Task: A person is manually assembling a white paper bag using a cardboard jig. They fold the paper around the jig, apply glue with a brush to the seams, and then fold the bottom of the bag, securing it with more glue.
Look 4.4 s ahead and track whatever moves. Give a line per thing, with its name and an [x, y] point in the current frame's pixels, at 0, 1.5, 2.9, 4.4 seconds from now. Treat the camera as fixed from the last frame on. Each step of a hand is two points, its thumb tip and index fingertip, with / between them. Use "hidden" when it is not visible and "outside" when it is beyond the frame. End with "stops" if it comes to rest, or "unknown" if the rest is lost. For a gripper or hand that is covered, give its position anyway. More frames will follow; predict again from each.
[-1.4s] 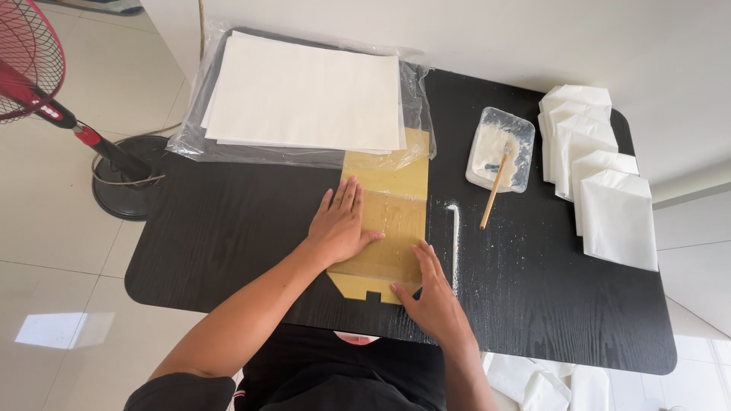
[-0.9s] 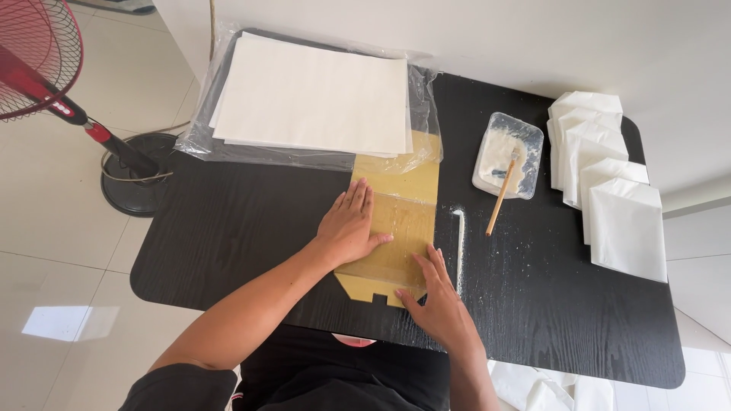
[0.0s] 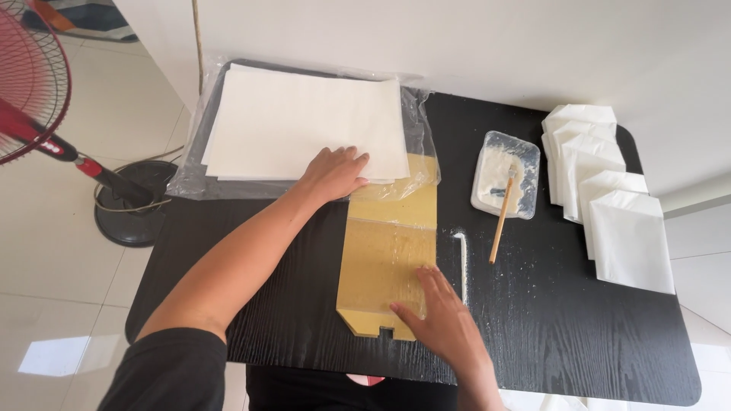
yellow cardboard jig: [391, 242] [400, 229] [388, 254] [390, 251]
white paper sheet: [311, 123] [321, 262] [328, 309] [343, 300]
left hand: [366, 181]/[362, 159] [331, 332]/[310, 316] [321, 290]/[297, 258] [350, 356]/[317, 267]
right hand: [390, 305]/[416, 267] [411, 333]/[414, 316] [401, 328]/[407, 326] [408, 322]/[411, 322]

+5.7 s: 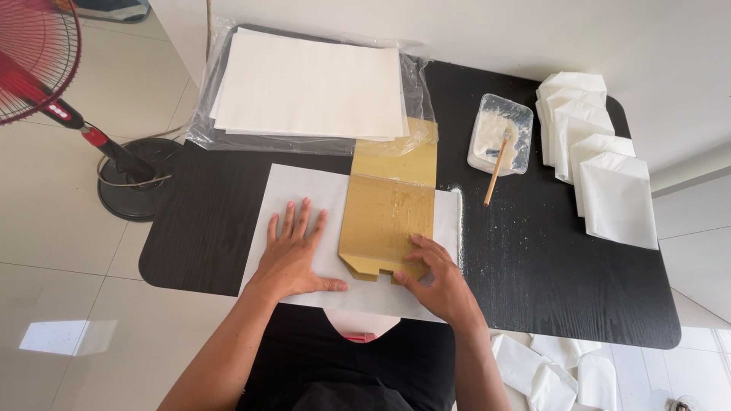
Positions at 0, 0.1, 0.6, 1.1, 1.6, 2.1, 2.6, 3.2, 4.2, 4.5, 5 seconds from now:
yellow cardboard jig: [389, 200] [390, 201] [391, 200] [391, 201] [394, 167] stops
white paper sheet: [345, 242] [344, 243] [345, 243] [345, 243] [343, 243] [340, 245] [391, 249] stops
left hand: [353, 295]/[323, 216] [356, 293]/[332, 218] [354, 290]/[350, 239] [344, 327]/[342, 242] [280, 300]/[287, 238] [285, 252]/[254, 218] [388, 256]/[371, 216] [392, 251]/[371, 212] [396, 257]/[381, 212] [392, 259]/[381, 217] [376, 332]/[379, 241]
right hand: [394, 275]/[407, 263] [396, 281]/[406, 266] [400, 286]/[408, 256] [392, 264]/[416, 229] [391, 264]/[412, 229] [391, 266]/[416, 228] [406, 263]/[425, 225] [440, 246]/[446, 214] [413, 249]/[436, 221] [412, 247]/[416, 229] [413, 247]/[418, 228]

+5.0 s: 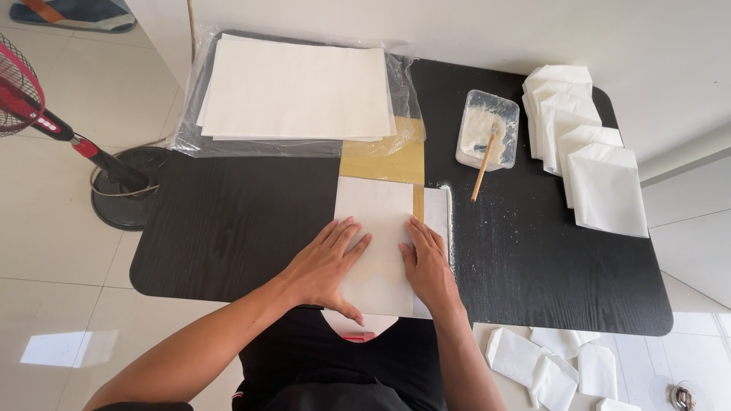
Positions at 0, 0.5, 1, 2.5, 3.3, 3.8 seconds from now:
left hand: [367, 330]/[368, 239] [373, 264]/[370, 222] [406, 248]/[393, 194] [399, 249]/[388, 197] [368, 253]/[344, 204] [363, 268]/[343, 212]
right hand: [402, 245]/[407, 225] [401, 243]/[421, 216] [440, 250]/[441, 229] [452, 235]/[448, 221] [416, 208]/[427, 195] [414, 225]/[427, 222]

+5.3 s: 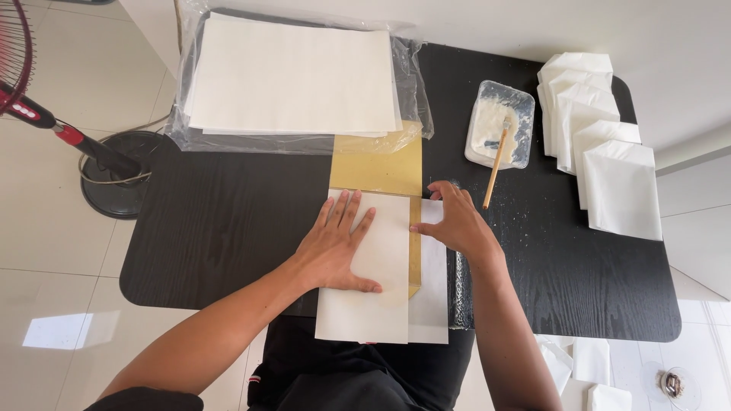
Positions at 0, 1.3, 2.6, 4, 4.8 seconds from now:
white paper sheet: [383, 266] [372, 262] [378, 229] [377, 232] [393, 250]
left hand: [385, 294]/[373, 213] [385, 296]/[385, 221] [411, 253]/[406, 197] [410, 252]/[403, 193] [412, 249]/[402, 206]
right hand: [414, 231]/[432, 191] [403, 248]/[411, 238] [418, 268]/[427, 225] [414, 218]/[421, 186] [483, 216]/[511, 186]

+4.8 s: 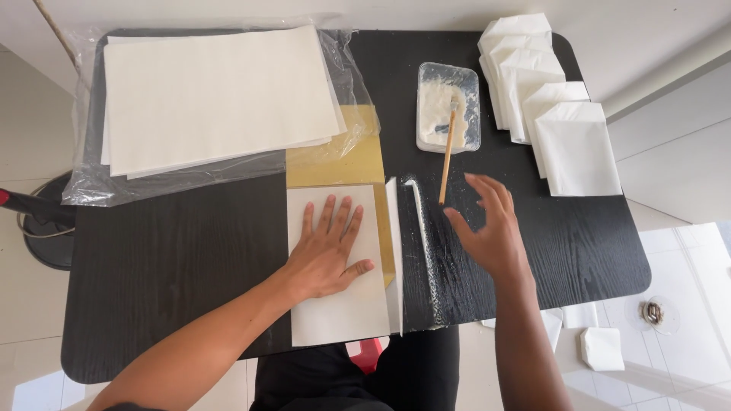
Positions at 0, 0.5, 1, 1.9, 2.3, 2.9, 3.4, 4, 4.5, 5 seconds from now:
wooden glue brush: [448, 151] [488, 127] [530, 133] [550, 130] [520, 128] [494, 129] [537, 123] [519, 119] [523, 122] [527, 130]
left hand: [377, 261]/[361, 214] [390, 271]/[398, 227] [390, 264]/[410, 220] [386, 269]/[403, 237] stops
right hand: [444, 213]/[467, 177] [474, 120]/[469, 116] [531, 130]/[525, 118] [563, 128]/[548, 116] [507, 129]/[501, 111] [476, 134]/[474, 119] [506, 127]/[495, 127] [496, 116]/[489, 115] [504, 117]/[498, 117] [501, 128]/[496, 125]

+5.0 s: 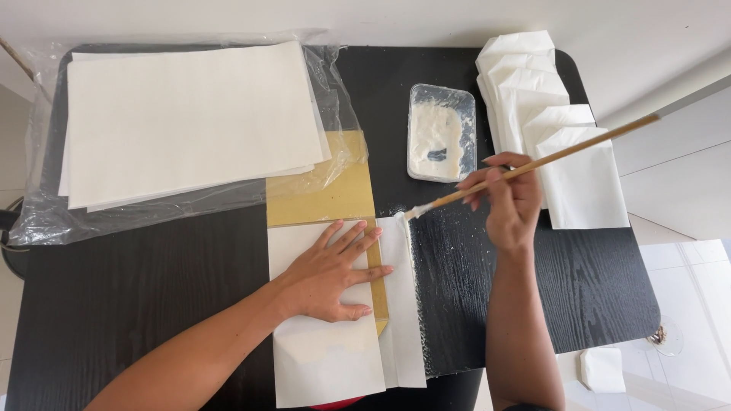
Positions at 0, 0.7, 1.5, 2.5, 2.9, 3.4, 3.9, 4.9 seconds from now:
wooden glue brush: [525, 169] [491, 182] [478, 271] [483, 258] [505, 269] [490, 267] [550, 141] [557, 108]
left hand: [369, 317]/[386, 275] [367, 316]/[385, 275] [367, 317]/[385, 275] [368, 317]/[385, 276] [366, 314]/[387, 277] [366, 312]/[389, 286] [374, 326]/[388, 286] [370, 340]/[394, 282]
right hand: [496, 167]/[490, 162] [458, 192]/[446, 185] [451, 257]/[440, 254] [449, 248]/[441, 248] [465, 257]/[456, 254] [455, 269]/[447, 266] [511, 142]/[501, 140] [513, 108]/[504, 113]

